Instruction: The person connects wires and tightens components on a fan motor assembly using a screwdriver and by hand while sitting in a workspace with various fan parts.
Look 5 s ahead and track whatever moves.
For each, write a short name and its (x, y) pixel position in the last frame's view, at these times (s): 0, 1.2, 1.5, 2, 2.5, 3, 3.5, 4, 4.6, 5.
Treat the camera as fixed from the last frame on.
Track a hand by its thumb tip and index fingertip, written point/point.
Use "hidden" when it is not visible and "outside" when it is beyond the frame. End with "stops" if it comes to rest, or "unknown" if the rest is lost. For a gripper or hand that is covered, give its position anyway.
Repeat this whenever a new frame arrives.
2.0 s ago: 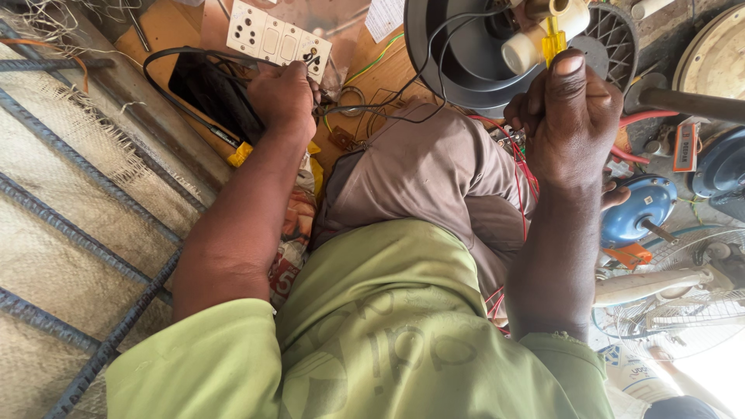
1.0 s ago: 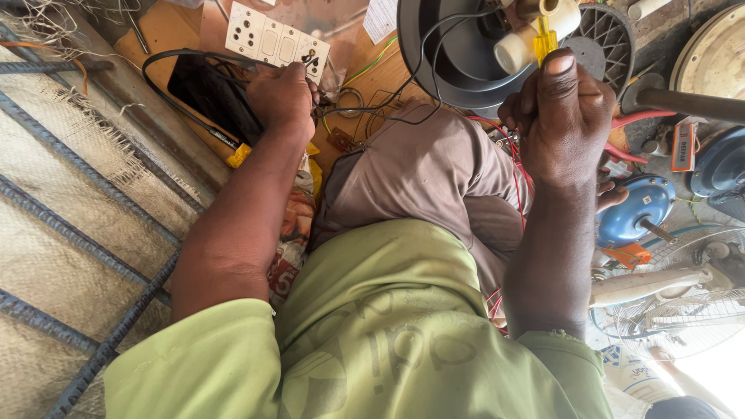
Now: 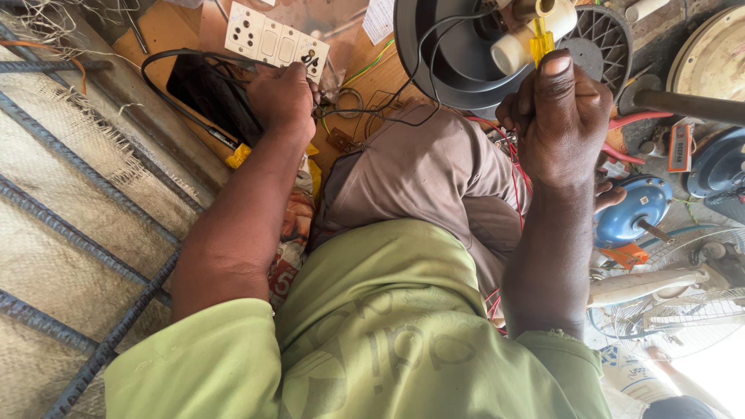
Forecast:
black ceiling fan motor with white capacitor: (477, 41) (485, 36) (560, 50) (643, 113) (532, 186) (458, 115) (549, 96) (554, 104) (555, 117) (555, 117)
small yellow-handled screwdriver: (540, 38) (554, 39) (636, 82) outside (563, 219) (562, 165) (559, 174) (554, 185) stops
thin black lead wires: (406, 85) (416, 115) (459, 38) (539, 77) (457, 167) (418, 131) (501, 124) (500, 191) (608, 155) (608, 143)
left hand: (305, 57)/(301, 51) (309, 28)/(312, 41) outside (544, 76)/(594, 85) (517, 66)/(603, 107) (410, 34)/(483, 39) (496, 68)/(526, 72) (274, 165)/(273, 163) (630, 173)/(585, 150) (605, 118)/(582, 121)
right hand: (567, 58)/(529, 108) (582, 62)/(538, 112) (663, 124)/(601, 158) outside/(674, 242) (578, 255)/(534, 269) (550, 154)/(545, 170) (587, 69)/(622, 64) (537, 137)/(618, 94) (598, 169)/(607, 166) (636, 193)/(632, 189)

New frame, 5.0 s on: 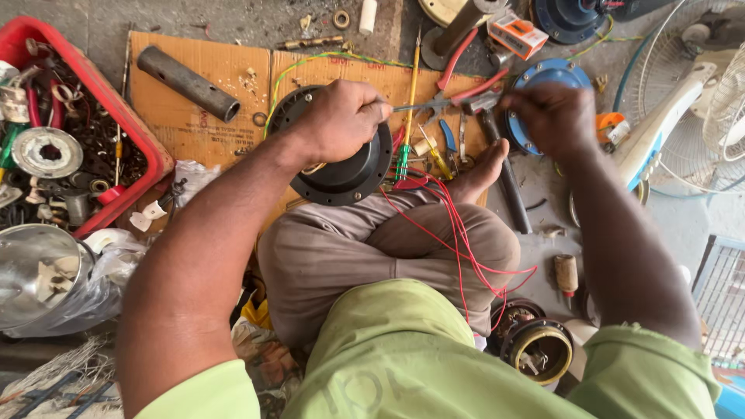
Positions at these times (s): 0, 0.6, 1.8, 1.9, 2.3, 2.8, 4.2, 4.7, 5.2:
thin black lead wires: (425, 106) (373, 91) (377, 104) (374, 104) (363, 101) (380, 107) (369, 104) (373, 112) (368, 97)
left hand: (386, 108)/(382, 121) (369, 93)/(375, 109) (368, 98)/(373, 97) (365, 93)/(369, 94) (359, 94)/(363, 103) (376, 95)/(377, 90) (366, 93)/(373, 89) (366, 99)/(371, 93) (361, 97)/(364, 84)
right hand: (500, 101)/(498, 100) (395, 94)/(398, 84) (375, 88)/(374, 73) (373, 81)/(374, 70) (367, 115)/(363, 84) (391, 115)/(397, 86) (376, 121)/(374, 93) (386, 73)/(396, 86) (367, 111)/(374, 95)

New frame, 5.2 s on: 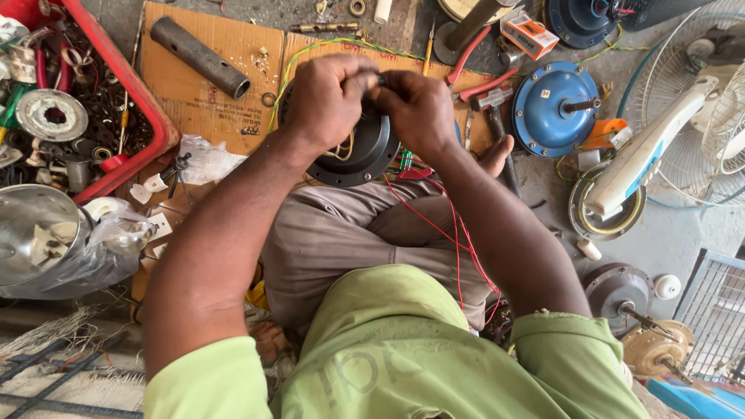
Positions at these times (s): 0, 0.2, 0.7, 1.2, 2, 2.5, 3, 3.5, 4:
thin black lead wires: (380, 81) (381, 89) (391, 96) (395, 93) (362, 92) (344, 108) (366, 126) (361, 111) (365, 115)
left hand: (373, 80)/(377, 67) (375, 93)/(382, 74) (374, 90)/(379, 79) (373, 93)/(384, 78) (344, 87)/(347, 72) (295, 110)/(304, 104) (360, 143)/(348, 112) (366, 136)/(352, 95) (364, 131)/(353, 94)
right hand: (377, 95)/(385, 81) (386, 101)/(386, 88) (407, 89)/(407, 93) (414, 105)/(404, 87) (381, 96)/(372, 73) (361, 129)/(354, 99) (372, 154)/(370, 133) (379, 145)/(370, 86) (371, 137)/(368, 97)

